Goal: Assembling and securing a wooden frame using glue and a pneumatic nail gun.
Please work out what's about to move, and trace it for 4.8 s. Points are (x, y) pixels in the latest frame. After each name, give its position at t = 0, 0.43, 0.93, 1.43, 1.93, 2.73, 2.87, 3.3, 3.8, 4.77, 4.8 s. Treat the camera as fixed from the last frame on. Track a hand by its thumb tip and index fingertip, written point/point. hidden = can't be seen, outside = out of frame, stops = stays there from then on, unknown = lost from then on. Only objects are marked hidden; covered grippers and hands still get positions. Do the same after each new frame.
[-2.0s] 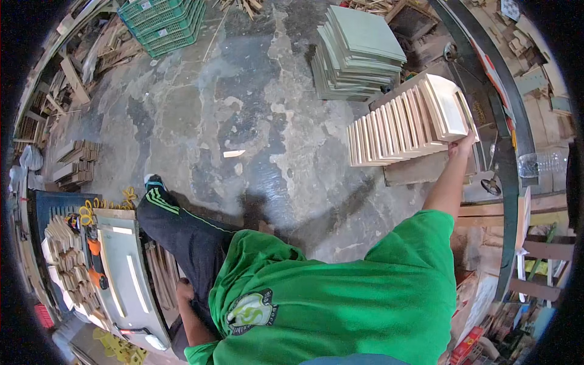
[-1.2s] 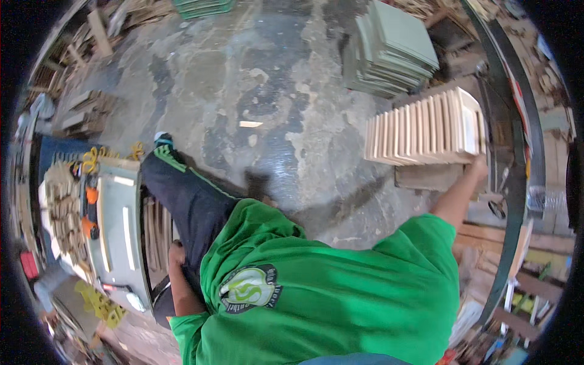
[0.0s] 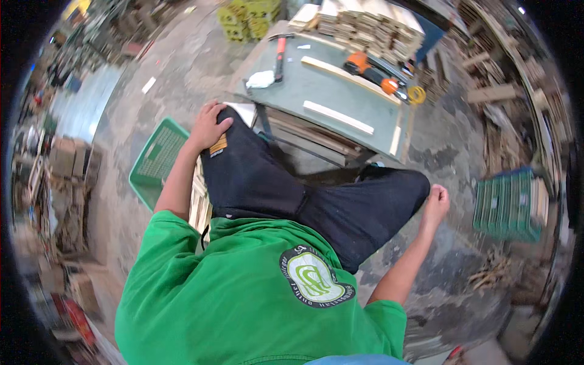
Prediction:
bunch of grooved wooden strips: hidden hidden hidden (201, 183) (177, 174) (299, 111) (319, 113) (329, 124) (267, 122) (238, 133) (241, 135)
left hand: (231, 122)/(224, 110) (246, 115)/(238, 104) (182, 182)/(183, 185) (208, 187)/(203, 191) (180, 173)/(181, 169) (291, 110)/(298, 110) (314, 118)/(315, 118) (327, 127)/(326, 131) (227, 123)/(227, 125) (193, 202)/(198, 202) (194, 205)/(199, 206)
right hand: (433, 185)/(430, 189) (438, 183)/(438, 184) (450, 172)/(450, 177) (456, 170)/(461, 177) (448, 169)/(454, 174) (291, 136)/(300, 136) (310, 139)/(318, 139) (320, 147)/(328, 146) (269, 134)/(273, 130) (239, 145)/(244, 141) (241, 146)/(246, 142)

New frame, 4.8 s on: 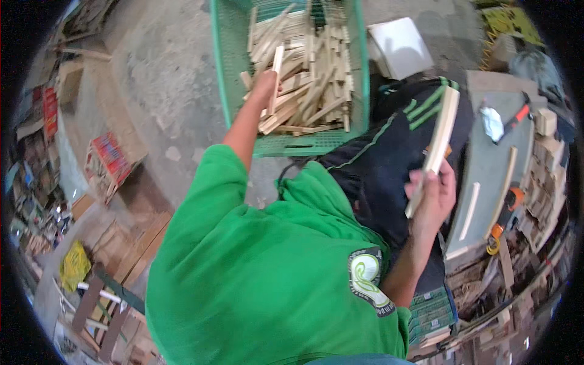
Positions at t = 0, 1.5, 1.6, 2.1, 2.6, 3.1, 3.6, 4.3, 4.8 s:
bunch of grooved wooden strips: (437, 151) (421, 171) (417, 169) (443, 192) (441, 213) (452, 207) (487, 190) (484, 200) (484, 200)
grooved wooden strip: (275, 79) (301, 83) (317, 82) (440, 189) (440, 211) (451, 205) (485, 190) (482, 200) (482, 200)
left hand: (276, 73)/(279, 77) (296, 79)/(303, 74) (316, 78)/(327, 67) (446, 200)/(447, 177) (461, 209)/(483, 178) (463, 199)/(481, 166) (339, 75)/(336, 73) (445, 66)/(444, 64) (536, 158)/(554, 146)
right hand: (428, 168)/(429, 157) (412, 195)/(415, 177) (405, 194)/(416, 175) (422, 211)/(432, 196) (419, 225)/(429, 215) (438, 223)/(449, 217) (477, 209)/(483, 204) (481, 249)/(488, 250) (479, 252)/(479, 252)

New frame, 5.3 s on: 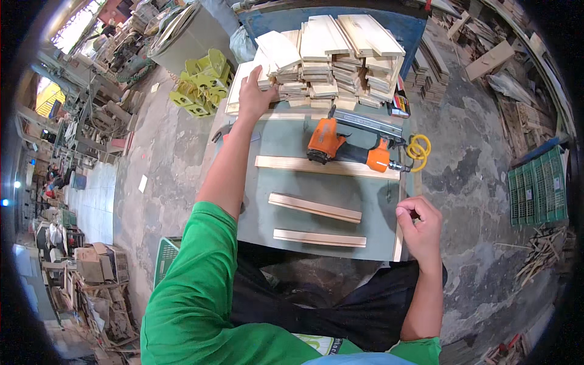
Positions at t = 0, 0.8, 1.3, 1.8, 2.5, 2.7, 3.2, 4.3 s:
stack of curved wooden boards: (245, 84) (243, 83) (241, 84) (241, 83) (245, 83) (235, 102) (297, 213) (274, 260)
left hand: (276, 88)/(259, 68) (274, 93)/(251, 68) (270, 93)/(247, 69) (271, 90)/(246, 67) (252, 105)/(233, 95) (236, 135)/(223, 126) (268, 257)/(268, 231) (251, 267)/(289, 243)
right hand: (401, 210)/(403, 208) (400, 216)/(403, 216) (400, 218)/(402, 217) (400, 220)/(403, 217) (398, 216)/(401, 214) (378, 209)/(378, 207) (275, 252)/(293, 200) (305, 279)/(319, 234)

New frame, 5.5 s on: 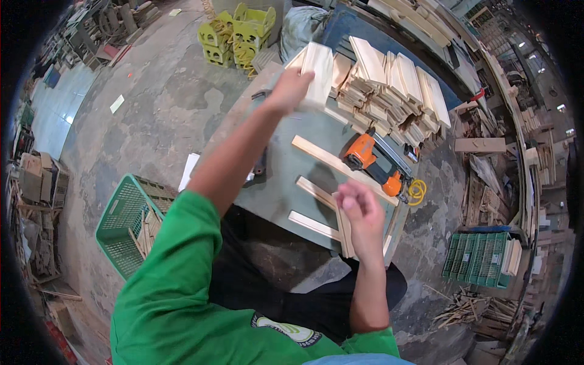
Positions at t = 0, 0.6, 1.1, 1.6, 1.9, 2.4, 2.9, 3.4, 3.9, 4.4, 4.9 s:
pair of thin wooden strips: hidden hidden hidden hidden hidden hidden hidden hidden (193, 254) (152, 252) (152, 239)
stack of curved wooden boards: (315, 76) (311, 70) (307, 65) stops
curved wooden board: (345, 233) (353, 213) (355, 212) (354, 222) stops
curved wooden board: (347, 235) (353, 217) (356, 213) (352, 226) stops
left hand: (314, 75)/(309, 80) (330, 71)/(323, 74) (127, 231)/(131, 230) (197, 274)/(193, 273) (195, 265)/(191, 266) (188, 257)/(188, 257) (191, 253)/(186, 251) (178, 256)/(177, 259) (207, 256)/(202, 259) (165, 250)/(171, 251) (166, 237)/(168, 239)
right hand: (344, 200)/(348, 184) (353, 239)/(370, 221) (354, 227)/(376, 208) (424, 258)/(428, 259) (425, 265)/(418, 269) (425, 266)/(417, 270) (425, 268)/(417, 272) (425, 269)/(415, 271) (426, 269)/(416, 271) (420, 272)/(412, 270) (418, 275)/(411, 272)

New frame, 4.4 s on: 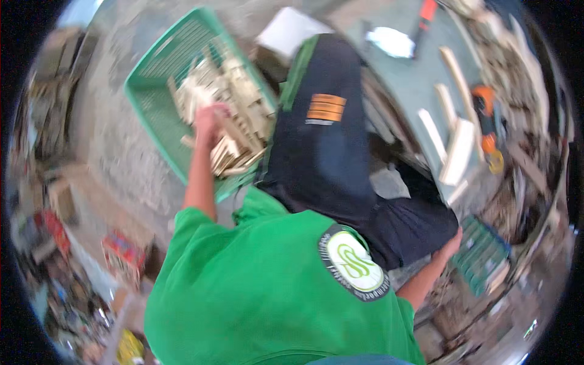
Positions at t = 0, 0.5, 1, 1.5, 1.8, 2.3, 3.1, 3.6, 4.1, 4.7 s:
white glue bag: (391, 42) (391, 42) (391, 42) (391, 42) (391, 42) (391, 42) (391, 42) (391, 42) (427, 83) (451, 241)
pair of thin wooden strips: (208, 102) (214, 82) (220, 123) (198, 121) (178, 69) (433, 74) (433, 73) (431, 79) stops
curved wooden board: (458, 151) (458, 151) (458, 151) (458, 151) (458, 151) (458, 151) (455, 141) (466, 169) (478, 183) (462, 183)
curved wooden board: (458, 155) (458, 155) (458, 155) (458, 155) (458, 155) (458, 155) (450, 140) (460, 168) (467, 181) (467, 181)
left hand: (214, 107)/(223, 108) (224, 90)/(225, 93) (224, 118)/(219, 118) (216, 131)/(204, 133) (198, 84)/(199, 89) (398, 77)/(394, 67) (387, 81)/(392, 62) (388, 73)/(386, 57) (418, 97)/(423, 84) (458, 167)/(467, 178)
right hand: (460, 227)/(452, 221) (455, 229)/(449, 221) (463, 226)/(452, 222) (461, 225)/(452, 219) (455, 225)/(451, 220) (451, 228)/(451, 227) (430, 161)/(451, 155) (450, 184)/(465, 181) (452, 168)/(453, 151) (462, 246)/(454, 234)

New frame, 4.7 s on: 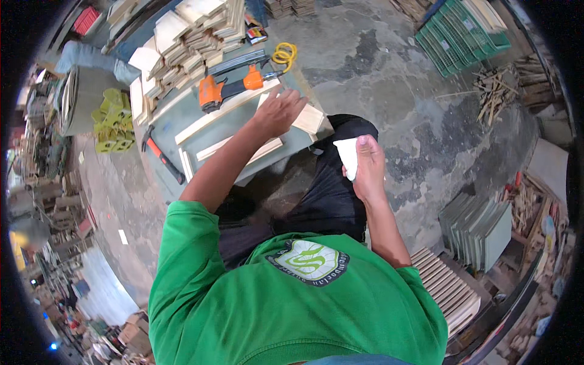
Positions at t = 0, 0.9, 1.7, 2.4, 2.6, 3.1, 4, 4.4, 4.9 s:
white glue bag: (349, 157) (300, 163) (304, 184) (305, 185) (305, 185) (308, 185) (331, 196) (328, 196) (325, 201)
curved wooden board: (301, 115) (244, 191) (268, 203) (252, 195) (241, 191) (224, 184) (279, 200) (281, 197) (278, 193)
left hand: (289, 114)/(304, 99) (215, 193)/(254, 151) (257, 229)/(275, 165) (242, 226)/(259, 151) (229, 226)/(245, 144) (201, 223)/(220, 137) (292, 217)/(283, 165) (288, 213)/(285, 165) (290, 210)/(280, 160)
right hand: (365, 136)/(349, 144) (283, 160)/(283, 146) (279, 183)/(282, 168) (284, 188)/(284, 176) (286, 188)/(287, 178) (292, 185)/(291, 179) (307, 195)/(310, 179) (303, 191)/(305, 180) (301, 197)/(303, 187)

